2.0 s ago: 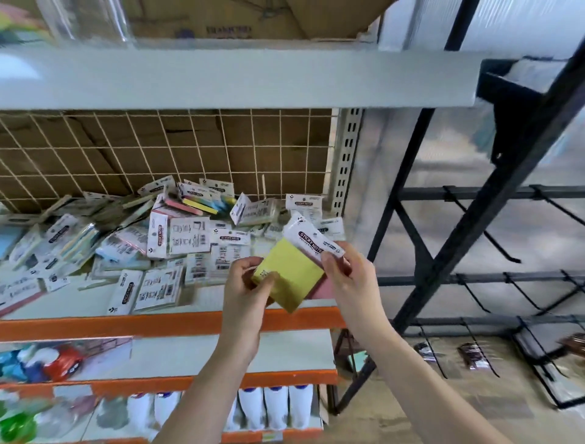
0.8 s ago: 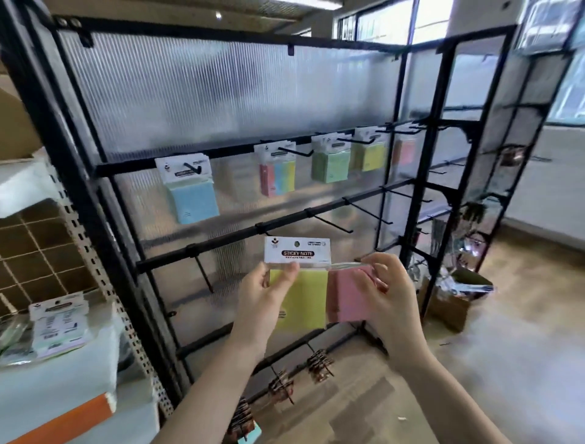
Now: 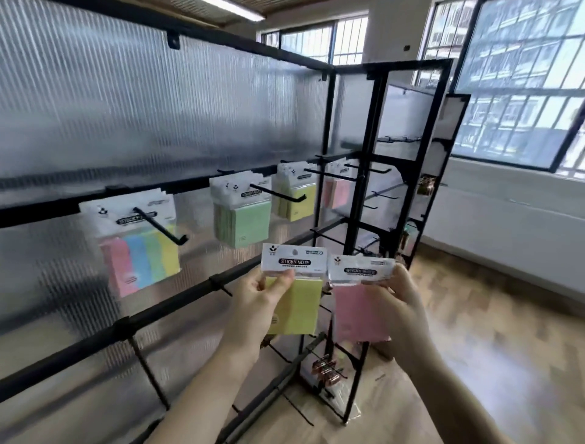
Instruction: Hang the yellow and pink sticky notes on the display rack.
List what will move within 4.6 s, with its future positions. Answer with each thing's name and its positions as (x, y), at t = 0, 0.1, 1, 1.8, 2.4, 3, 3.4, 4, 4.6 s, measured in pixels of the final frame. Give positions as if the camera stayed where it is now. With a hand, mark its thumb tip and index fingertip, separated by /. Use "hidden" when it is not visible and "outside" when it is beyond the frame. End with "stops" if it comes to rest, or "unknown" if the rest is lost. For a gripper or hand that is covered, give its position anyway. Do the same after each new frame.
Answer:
yellow sticky note pack: (294, 290) (300, 279) (359, 204) (334, 198) (303, 191) stops
pink sticky note pack: (361, 300) (367, 303) (382, 223) (357, 219) (324, 222) (369, 213) (394, 192) (380, 189) (342, 184)
left hand: (300, 268)/(292, 276) (304, 259)/(300, 261) (370, 172)/(349, 195) (342, 182)/(318, 187) (293, 194)/(286, 196) (356, 199)/(357, 214) (392, 174)/(386, 189) (374, 173)/(369, 183) (331, 186)/(333, 184)
right hand: (368, 287)/(365, 277) (370, 282)/(365, 273) (372, 183)/(366, 194) (338, 185)/(341, 183) (310, 192)/(319, 192) (376, 185)/(375, 186) (396, 172)/(400, 169) (377, 172)/(379, 170) (342, 185)/(345, 176)

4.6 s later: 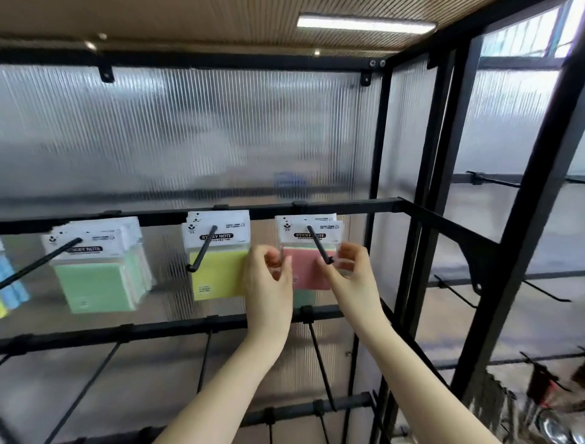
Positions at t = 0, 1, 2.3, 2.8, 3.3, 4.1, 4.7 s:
left hand: (286, 257)/(280, 256) (142, 349)/(148, 364) outside outside outside outside outside
right hand: (316, 257)/(336, 243) (186, 341)/(186, 348) outside outside outside outside outside

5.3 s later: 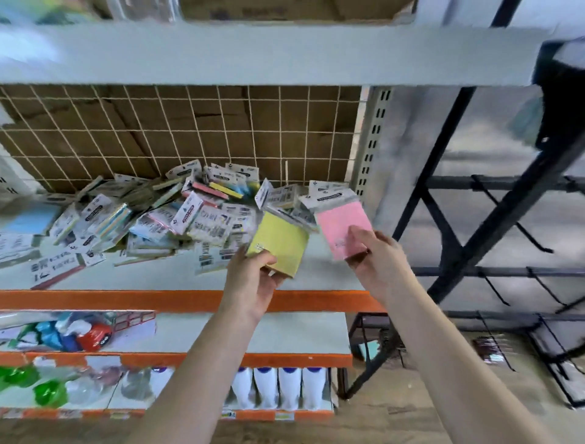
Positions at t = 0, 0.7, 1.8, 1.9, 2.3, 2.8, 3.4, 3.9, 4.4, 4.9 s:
yellow sticky note pack: (280, 242) (499, 319) outside outside outside outside outside outside outside outside
pink sticky note pack: (342, 225) (562, 278) outside outside outside outside outside outside outside outside
left hand: (274, 258)/(272, 239) outside/(575, 286) outside outside outside outside outside outside outside outside
right hand: (350, 228)/(353, 226) outside outside outside outside outside outside outside outside outside

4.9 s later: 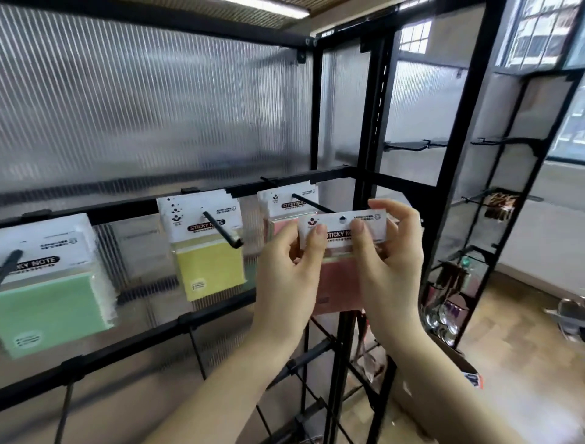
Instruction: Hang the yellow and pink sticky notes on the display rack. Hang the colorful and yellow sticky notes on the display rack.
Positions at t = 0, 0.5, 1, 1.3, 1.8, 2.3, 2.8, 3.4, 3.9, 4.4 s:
pink sticky note pack: (340, 264) (342, 253) (299, 231) (291, 222) (286, 224) stops
left hand: (327, 223)/(319, 258) (326, 216)/(318, 240) (282, 243)/(281, 228) (293, 243)/(275, 215) (283, 267)/(274, 249) (203, 368)/(212, 350) unknown
right hand: (355, 220)/(369, 204) (342, 215)/(352, 198) (307, 218)/(318, 197) (296, 213)/(302, 204) (293, 260)/(299, 266) (235, 318)/(233, 321) outside unknown

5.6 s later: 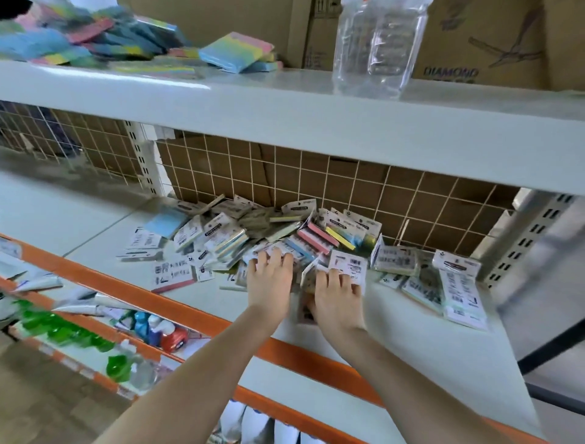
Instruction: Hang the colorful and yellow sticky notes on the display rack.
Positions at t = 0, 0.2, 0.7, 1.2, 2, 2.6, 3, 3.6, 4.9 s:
multicolor striped sticky note pack: (272, 255) (271, 253) (307, 272) (390, 284) outside outside outside hidden hidden
yellow sticky note pack: (317, 275) (324, 278) (367, 273) (423, 332) outside hidden hidden hidden hidden
left hand: (276, 275)/(282, 256) (280, 275)/(281, 259) (278, 267)/(284, 271) (378, 310)/(378, 299) outside/(569, 383) unknown
right hand: (319, 294)/(323, 273) (317, 295)/(326, 281) (378, 272)/(376, 265) (444, 295)/(431, 305) outside outside unknown

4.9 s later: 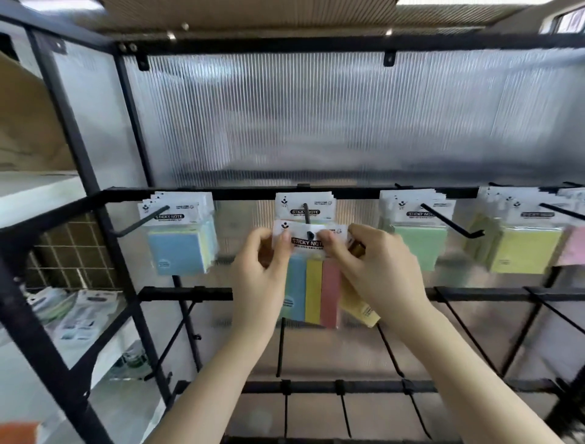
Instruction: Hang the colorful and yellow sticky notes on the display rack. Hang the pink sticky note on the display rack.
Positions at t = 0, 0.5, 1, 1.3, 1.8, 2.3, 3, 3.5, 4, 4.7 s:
multicolor striped sticky note pack: (310, 275) (307, 240) stops
yellow sticky note pack: (360, 298) (356, 281) (353, 281) (396, 302) outside outside outside (532, 230) stops
left hand: (290, 233)/(289, 248) (286, 212)/(282, 224) (294, 242)/(292, 250) (374, 275)/(379, 284) (582, 251)/outside outside (561, 228)/(513, 212) (500, 226)/(484, 231) (469, 261)/(460, 265) (293, 335)/(296, 337)
right hand: (319, 234)/(360, 264) (331, 227)/(367, 254) (370, 232)/(372, 264) (411, 254)/(424, 292) outside outside (575, 228)/outside (530, 228)/(538, 227) (499, 258)/(502, 276) (313, 332)/(319, 350)

